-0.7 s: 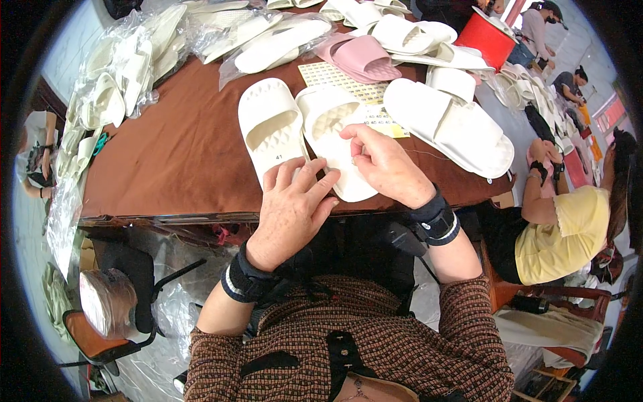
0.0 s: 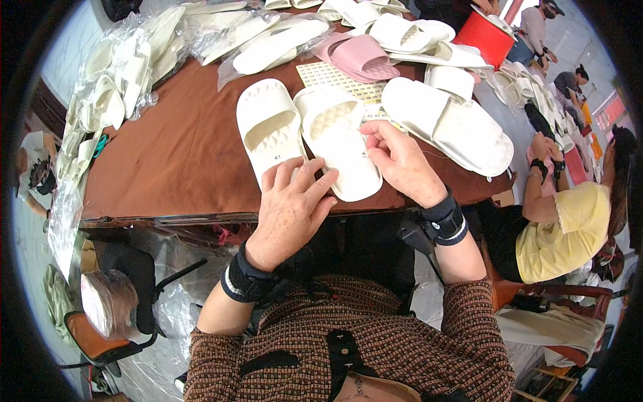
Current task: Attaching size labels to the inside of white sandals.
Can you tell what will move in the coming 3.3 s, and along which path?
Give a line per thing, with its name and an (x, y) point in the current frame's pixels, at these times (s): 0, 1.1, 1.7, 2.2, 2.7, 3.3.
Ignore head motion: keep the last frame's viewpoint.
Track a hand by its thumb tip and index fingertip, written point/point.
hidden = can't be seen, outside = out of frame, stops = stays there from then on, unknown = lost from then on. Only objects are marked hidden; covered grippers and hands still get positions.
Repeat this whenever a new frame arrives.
right hand: (370, 153)/(365, 133) (371, 147)/(362, 133) (367, 147)/(359, 138) (368, 153)/(356, 143) (367, 150)/(354, 143) (365, 148)/(352, 135)

